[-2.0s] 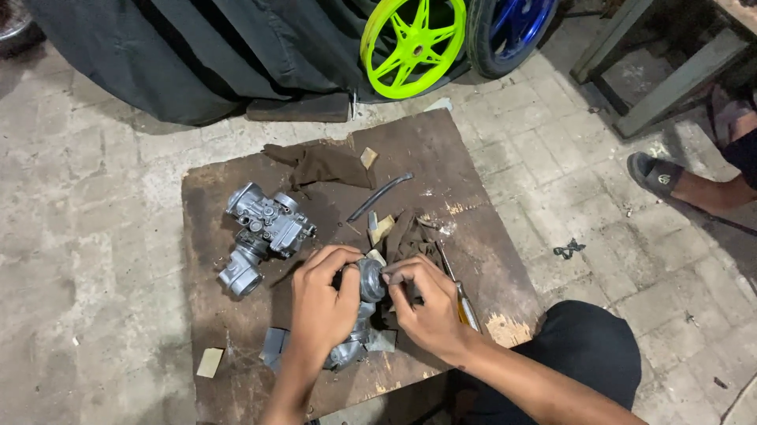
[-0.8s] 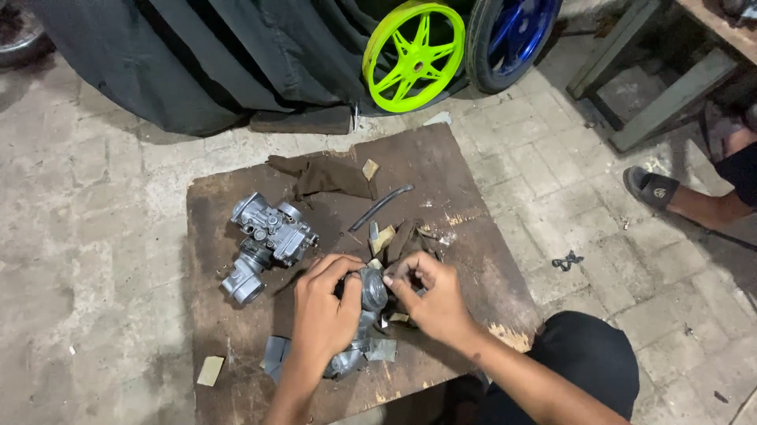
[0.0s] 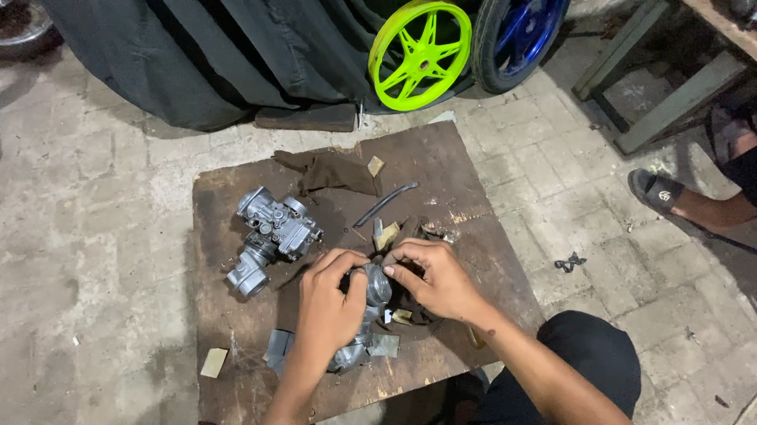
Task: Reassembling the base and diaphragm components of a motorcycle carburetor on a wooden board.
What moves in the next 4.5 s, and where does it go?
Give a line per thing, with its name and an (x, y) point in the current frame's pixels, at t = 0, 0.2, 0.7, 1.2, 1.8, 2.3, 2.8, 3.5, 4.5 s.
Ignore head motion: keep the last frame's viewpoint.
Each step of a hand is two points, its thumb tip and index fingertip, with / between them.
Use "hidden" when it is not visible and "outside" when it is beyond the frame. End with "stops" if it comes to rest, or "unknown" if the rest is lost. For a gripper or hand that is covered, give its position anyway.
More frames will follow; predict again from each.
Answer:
right hand: (391, 270)/(387, 267) (393, 273)/(390, 268) (396, 275)/(394, 271) (392, 275)/(387, 269) (398, 275)/(389, 265) (399, 281)/(396, 278) (393, 300)/(397, 300) (385, 305)/(384, 282) (402, 302)/(404, 301)

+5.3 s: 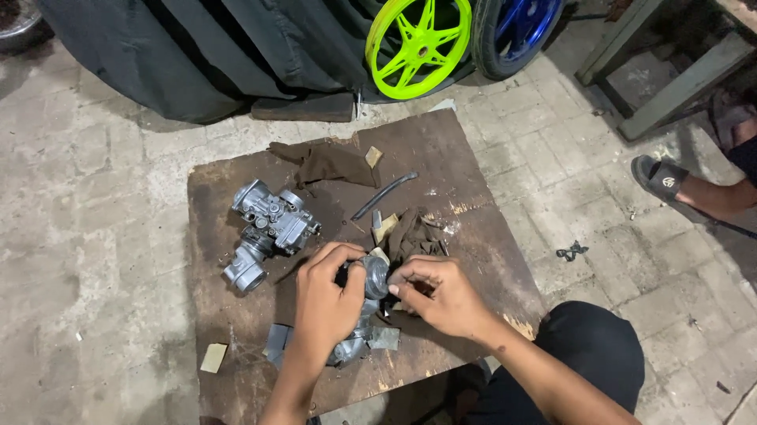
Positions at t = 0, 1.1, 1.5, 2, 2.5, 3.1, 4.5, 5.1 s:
right hand: (396, 286)/(393, 286) (398, 286)/(392, 290) (399, 287)/(395, 291) (398, 285)/(391, 290) (401, 282)/(398, 284) (399, 285)/(409, 284) (392, 282)/(389, 285) (388, 278)/(384, 283)

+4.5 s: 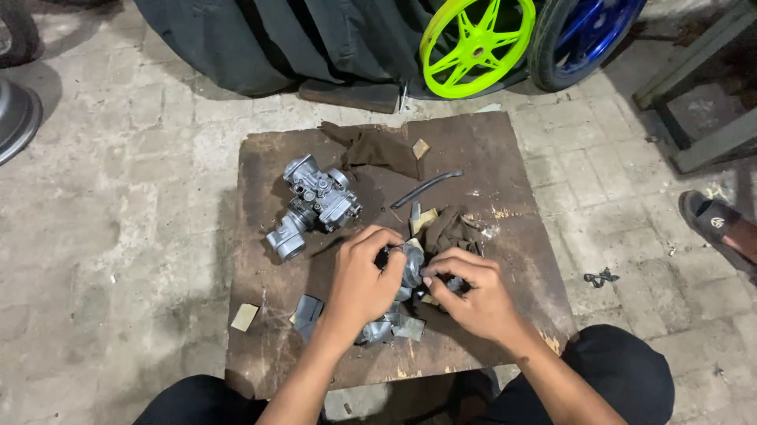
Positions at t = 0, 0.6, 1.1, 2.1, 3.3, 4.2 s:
right hand: (429, 276)/(426, 278) (427, 272)/(421, 276) (427, 276)/(422, 278) (434, 278)/(428, 281) (416, 307)/(409, 296) (420, 303)/(420, 298)

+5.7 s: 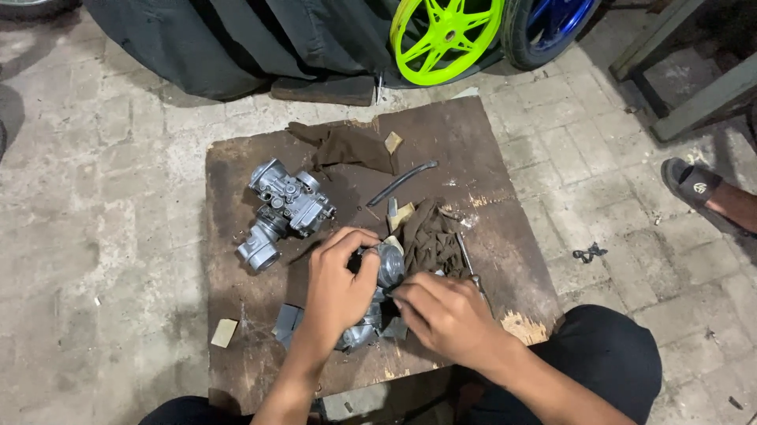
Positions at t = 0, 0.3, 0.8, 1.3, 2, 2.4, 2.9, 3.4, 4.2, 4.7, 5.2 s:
left hand: (370, 256)/(377, 244) (368, 255)/(375, 244) (350, 237)/(375, 242) (357, 240)/(374, 243) (367, 241)/(375, 241) (371, 243)/(375, 244) (368, 244)/(372, 244) stops
right hand: (404, 298)/(401, 294) (396, 301)/(395, 298) (384, 302)/(378, 298) (395, 304)/(391, 298) (392, 315)/(384, 294) (395, 326)/(391, 301) (389, 332)/(387, 295) (396, 339)/(393, 298) (401, 336)/(393, 295) (393, 337)/(389, 294) (400, 341)/(392, 300)

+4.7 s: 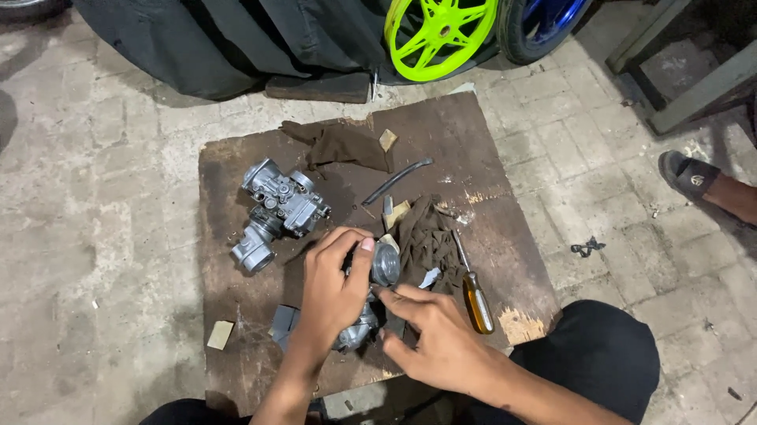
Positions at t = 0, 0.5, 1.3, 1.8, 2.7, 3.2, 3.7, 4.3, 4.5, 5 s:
right hand: (391, 336)/(387, 293) (398, 341)/(390, 299) (399, 337)/(390, 293) (390, 320)/(386, 297) (391, 305)/(383, 297) (409, 290)/(404, 285) (391, 301)/(387, 298) (391, 300)/(388, 295) (390, 307)/(385, 302) (390, 320)/(377, 298)

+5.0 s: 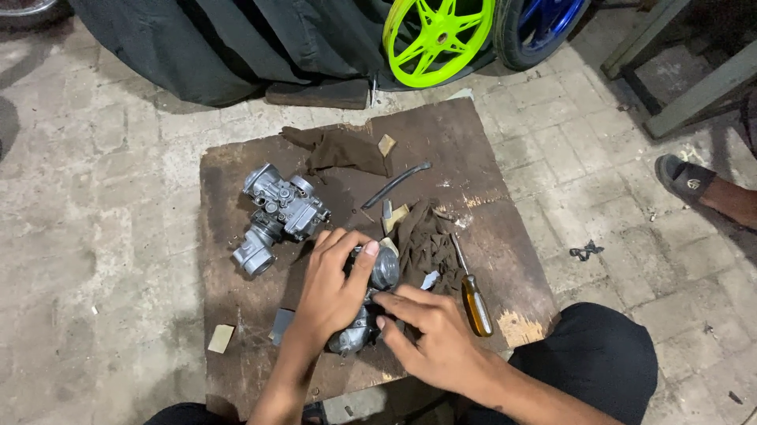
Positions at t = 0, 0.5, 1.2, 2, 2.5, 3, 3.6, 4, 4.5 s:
small beige sandpaper piece: hidden hidden hidden hidden hidden (409, 297) (407, 306) (406, 277) (397, 278)
right hand: (387, 323)/(375, 301) (390, 327)/(375, 299) (391, 337)/(374, 303) (391, 338)/(374, 305) (383, 335)/(372, 314) (429, 272)/(421, 266) (416, 309)/(411, 299) (411, 278)/(410, 276) (400, 277)/(402, 285)

